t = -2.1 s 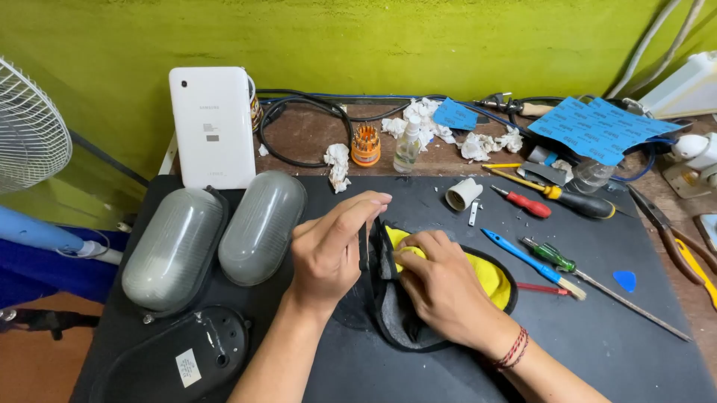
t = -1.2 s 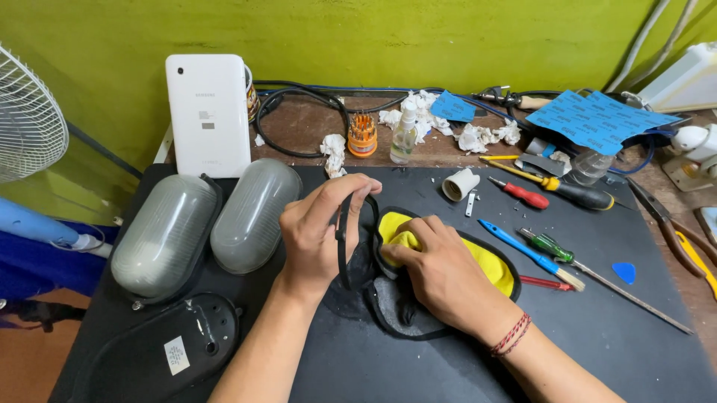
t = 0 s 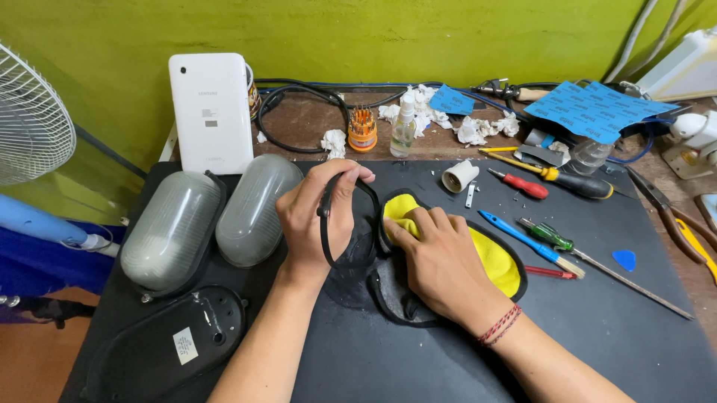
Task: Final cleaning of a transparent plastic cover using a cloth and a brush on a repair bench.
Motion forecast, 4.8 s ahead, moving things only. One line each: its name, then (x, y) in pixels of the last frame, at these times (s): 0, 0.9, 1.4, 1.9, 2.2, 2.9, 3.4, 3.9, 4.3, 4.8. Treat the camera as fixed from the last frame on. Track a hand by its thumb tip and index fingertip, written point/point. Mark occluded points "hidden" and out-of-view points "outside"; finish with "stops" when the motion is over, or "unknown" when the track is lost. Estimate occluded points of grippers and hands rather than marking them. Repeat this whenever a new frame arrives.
yellow and grey cloth: (446, 260) (438, 260) (438, 250) (442, 259) (446, 266) (415, 247) (399, 245) (401, 245) (411, 252) (438, 234)
black oval gasket ring: (348, 221) (353, 222) (356, 226) (360, 212) (352, 213) (357, 210) (368, 186) (368, 189) (393, 207) (381, 196)
left hand: (352, 164)/(359, 166) (353, 164)/(360, 165) (361, 169)/(368, 169) (343, 159)/(349, 160) (338, 156)/(347, 157) (346, 161)/(359, 147) (351, 167)/(374, 137) (350, 175)/(363, 136) (361, 177)/(384, 151) (343, 162)/(357, 133)
right hand: (407, 242)/(389, 227) (417, 223)/(403, 193) (383, 230)/(369, 202) (386, 237)/(374, 210) (397, 233)/(390, 222) (443, 180)/(432, 169) (388, 176)/(367, 166) (390, 179)/(378, 177) (388, 201)/(384, 207) (461, 164)/(442, 157)

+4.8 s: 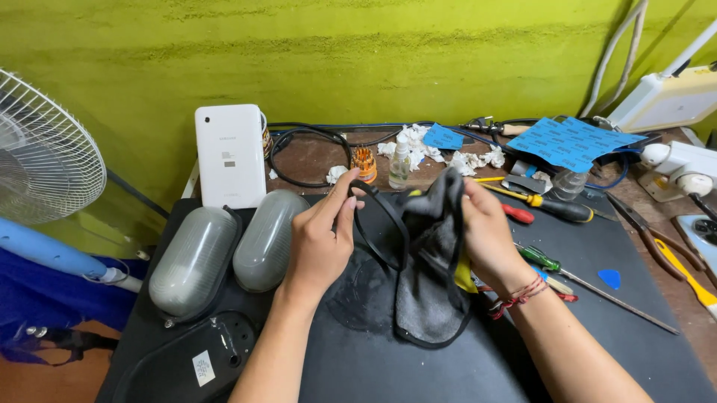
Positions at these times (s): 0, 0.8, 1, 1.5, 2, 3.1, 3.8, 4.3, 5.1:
yellow and grey cloth: (432, 257) (402, 246) (409, 249) (403, 236) (384, 239) (397, 263) (390, 269) (382, 274) (398, 265)
black oval gasket ring: (379, 224) (362, 213) (360, 208) (357, 205) (340, 217) (344, 231) hidden hidden hidden
left hand: (346, 197)/(357, 172) (355, 218)/(337, 213) (405, 221)/(382, 227) (348, 206)/(374, 204) (356, 200)/(344, 182) (376, 244)/(357, 244) (335, 202)/(339, 230) (338, 210)/(347, 230) (361, 215)/(357, 229)
right hand: (450, 195)/(433, 189) (399, 192)/(393, 192) (387, 193)/(384, 189) (418, 183)/(411, 176) (399, 193)/(382, 181) (386, 227)/(401, 244) (371, 230)/(403, 260) (382, 232)/(407, 272) (427, 197)/(426, 245)

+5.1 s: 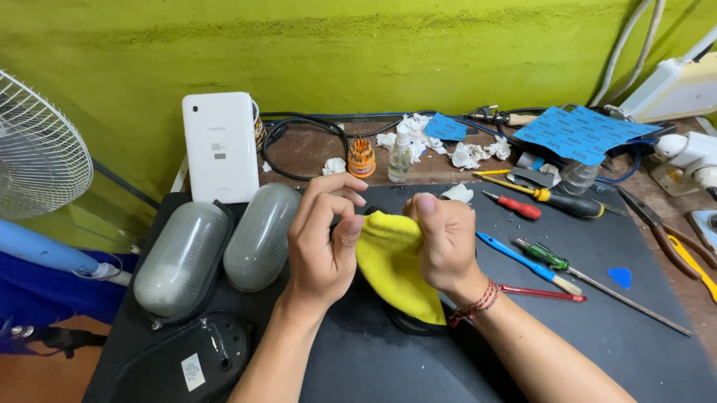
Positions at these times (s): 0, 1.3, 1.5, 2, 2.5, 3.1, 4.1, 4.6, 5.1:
yellow and grey cloth: (398, 266) (389, 245) (388, 240) (389, 246) (392, 248) (387, 254) (406, 285) (430, 258) (431, 255)
black oval gasket ring: hidden (330, 211) (326, 211) (346, 208) (346, 210) (348, 215) (353, 224) (371, 213) (374, 215)
left hand: (356, 213)/(352, 228) (347, 191)/(358, 174) (336, 192)/(349, 173) (367, 200)/(361, 176) (351, 193)/(356, 181) (328, 182)/(334, 179) (314, 181)/(319, 174) (371, 203)/(344, 161) (356, 200)/(355, 192)
right hand: (429, 192)/(427, 244) (405, 191)/(393, 194) (403, 182)/(397, 162) (403, 188)/(414, 180) (387, 185)/(383, 161) (386, 204)/(377, 194) (402, 258)/(400, 260) (417, 198)/(418, 205) (416, 199)/(423, 198)

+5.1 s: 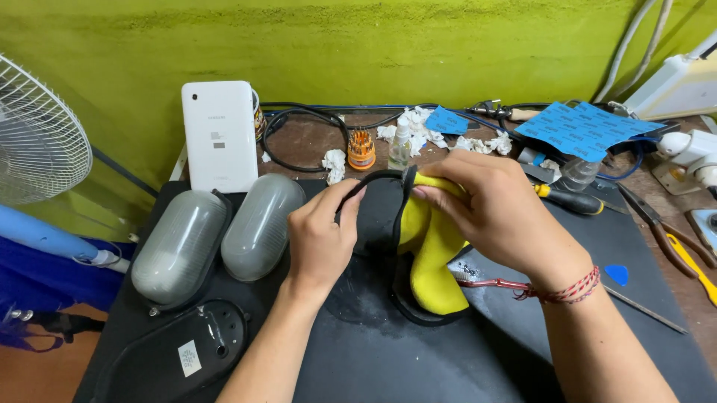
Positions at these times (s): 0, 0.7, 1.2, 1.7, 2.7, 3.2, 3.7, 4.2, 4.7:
yellow and grey cloth: (431, 249) (415, 275) (417, 281) (412, 271) (409, 260) (446, 201) (542, 136) (523, 171) (406, 253)
black oval gasket ring: (375, 207) (354, 198) (356, 191) (330, 173) (296, 153) (306, 170) (334, 203) (312, 202) (268, 204)
left hand: (358, 192)/(357, 184) (341, 187)/(343, 187) (333, 185)/(332, 185) (310, 177)/(309, 181) (280, 171)/(275, 177) (287, 167)/(284, 171) (320, 172)/(323, 177) (304, 177)/(315, 167) (283, 167)/(291, 159)
right hand: (418, 192)/(425, 191) (397, 227)/(393, 233) (403, 247)/(398, 245) (399, 217)/(396, 228) (414, 210)/(432, 217) (525, 120)/(502, 168) (662, 129)/(644, 94) (600, 123)/(581, 107) (343, 281)/(321, 254)

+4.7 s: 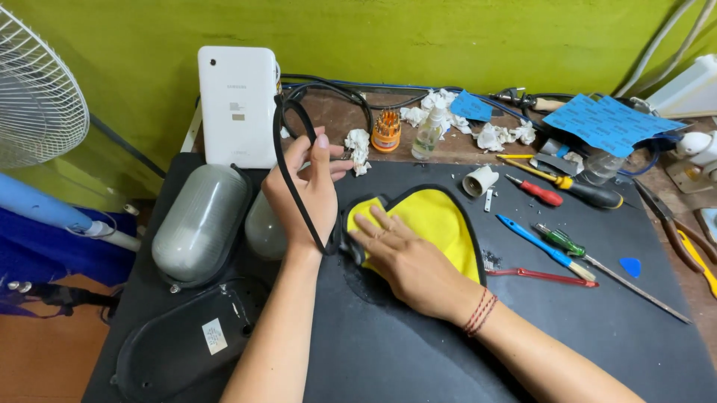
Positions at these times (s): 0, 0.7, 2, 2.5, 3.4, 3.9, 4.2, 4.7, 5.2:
yellow and grey cloth: (423, 233) (490, 324) (343, 101) stops
black oval gasket ring: (303, 176) (309, 176) (336, 182) (423, 253) (212, 333) (179, 347) (183, 344) (186, 341) (194, 340)
left hand: (321, 138)/(327, 130) (320, 142)/(328, 136) (325, 144)/(328, 134) (425, 227)/(419, 199) outside/(121, 325) outside/(101, 338) outside/(111, 335) outside/(105, 327) (191, 318)/(152, 263)
right hand: (371, 258)/(349, 230) (484, 389)/(511, 378) (361, 45)/(333, 85) (474, 209)/(467, 214) (270, 277)/(269, 275) (226, 364)/(230, 294) (231, 369)/(234, 299) (232, 369)/(231, 285) (271, 202)/(286, 152)

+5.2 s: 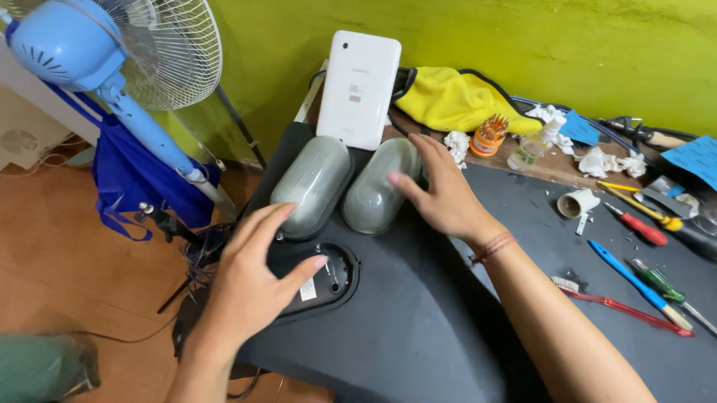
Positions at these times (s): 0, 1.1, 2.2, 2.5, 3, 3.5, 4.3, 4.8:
ribbed translucent oval lamp cover: (381, 186) (409, 181) (515, 232) (522, 232) (524, 232) (512, 226) stops
left hand: (319, 258)/(293, 205) (402, 223)/(397, 176) (506, 254)/(522, 204) (515, 253)/(526, 205) (520, 256)/(524, 204) (516, 254)/(508, 203) stops
right hand: (392, 176)/(408, 135) (448, 150)/(450, 135) (586, 237)/(569, 232) (593, 236)/(578, 230) (594, 236)/(579, 224) (581, 241)/(566, 233) (583, 240)/(559, 233) (582, 236)/(563, 225)

